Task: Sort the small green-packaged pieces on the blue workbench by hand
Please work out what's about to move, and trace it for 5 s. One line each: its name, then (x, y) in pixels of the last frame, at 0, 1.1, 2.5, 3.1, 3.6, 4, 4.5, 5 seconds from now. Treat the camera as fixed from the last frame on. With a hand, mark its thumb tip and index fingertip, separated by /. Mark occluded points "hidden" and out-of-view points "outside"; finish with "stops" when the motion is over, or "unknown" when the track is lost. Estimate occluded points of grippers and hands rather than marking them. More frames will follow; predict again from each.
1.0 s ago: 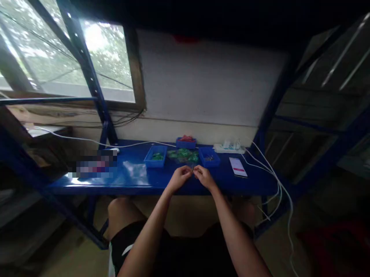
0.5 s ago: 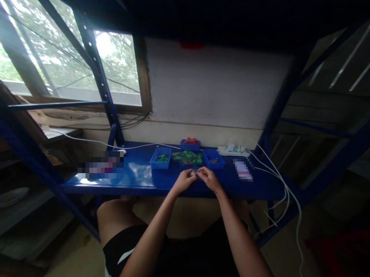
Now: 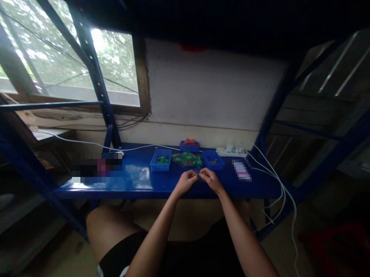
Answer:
small clear packet of dark pieces: hidden hidden hidden (187, 164) (195, 173) stops
left hand: (197, 176)/(195, 180) (196, 173)/(194, 172) (185, 166)/(185, 165) (185, 164)/(186, 164) (194, 172)/(193, 175) (193, 169)/(193, 177) (193, 171)/(193, 177) (197, 176)/(196, 178)

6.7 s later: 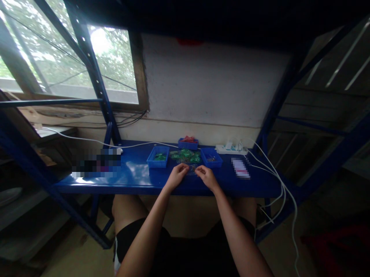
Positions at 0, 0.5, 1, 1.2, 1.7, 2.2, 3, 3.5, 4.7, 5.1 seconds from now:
small clear packet of dark pieces: (192, 170) (192, 169) (192, 170) (192, 170) (192, 170) (193, 169) (193, 170) (193, 170) (212, 158) hidden
right hand: (195, 170)/(195, 171) (195, 170)/(195, 171) (197, 171)/(194, 170) (199, 171)/(193, 170) (197, 170)/(194, 169) (194, 172)/(192, 169) (197, 169)/(195, 169) (199, 171)/(195, 170) (203, 167)/(207, 155) (197, 170)/(194, 167)

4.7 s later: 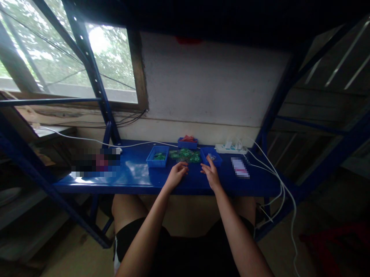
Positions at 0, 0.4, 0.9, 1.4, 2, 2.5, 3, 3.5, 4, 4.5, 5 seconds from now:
small packet of green pieces: hidden hidden hidden (192, 157) (191, 164) stops
right hand: (202, 166)/(206, 154) (197, 170)/(193, 166) (198, 160)/(196, 159) (193, 160)/(193, 159) (194, 164)/(192, 163) (194, 170)/(194, 170) (195, 170)/(194, 171) (195, 170)/(194, 170) (195, 170)/(195, 171) (195, 168)/(195, 166) (197, 167)/(196, 166)

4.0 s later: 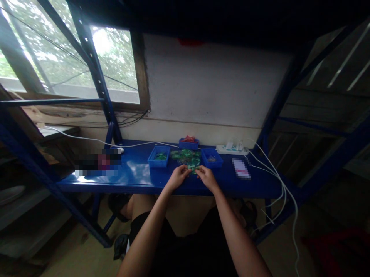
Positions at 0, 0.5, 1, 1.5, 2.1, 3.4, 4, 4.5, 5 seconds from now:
small packet of green pieces: (193, 168) (193, 168) (193, 167) (192, 169) (193, 169) (193, 168) (194, 166) (195, 169) (160, 152)
left hand: (192, 169)/(188, 173) (192, 169)/(188, 173) (191, 168)/(189, 170) (191, 167)/(189, 163) (191, 168)/(187, 172) (190, 168)/(189, 170) (192, 170)/(194, 171) (193, 170)/(188, 170) (161, 151)/(161, 149)

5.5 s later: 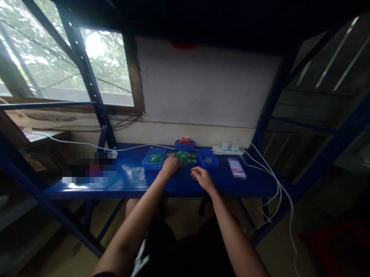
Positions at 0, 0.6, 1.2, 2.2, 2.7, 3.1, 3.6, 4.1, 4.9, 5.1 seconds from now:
small packet of green pieces: hidden (176, 159) (188, 167) (187, 169) (190, 174) (191, 171) (190, 168) (190, 170) stops
left hand: (178, 162)/(178, 164) (177, 160)/(179, 159) (187, 169)/(186, 169) (191, 173)/(189, 173) (193, 178)/(191, 174) (190, 171)/(188, 170) (189, 169)/(188, 173) (190, 171)/(188, 175) (191, 170)/(186, 179) (190, 170)/(189, 172)

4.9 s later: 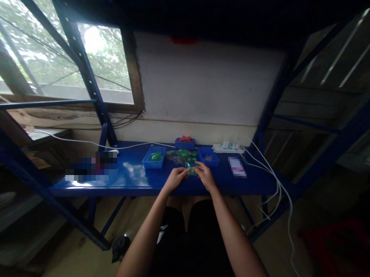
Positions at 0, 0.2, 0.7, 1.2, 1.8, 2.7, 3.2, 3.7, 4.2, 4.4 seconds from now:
left hand: (191, 169)/(186, 177) (191, 169)/(189, 170) (189, 166)/(189, 170) (189, 168)/(188, 169) (190, 170)/(187, 169) (190, 169)/(185, 173) (190, 170)/(192, 169) (188, 168)/(188, 168) (189, 168)/(186, 174) (185, 165)/(184, 168)

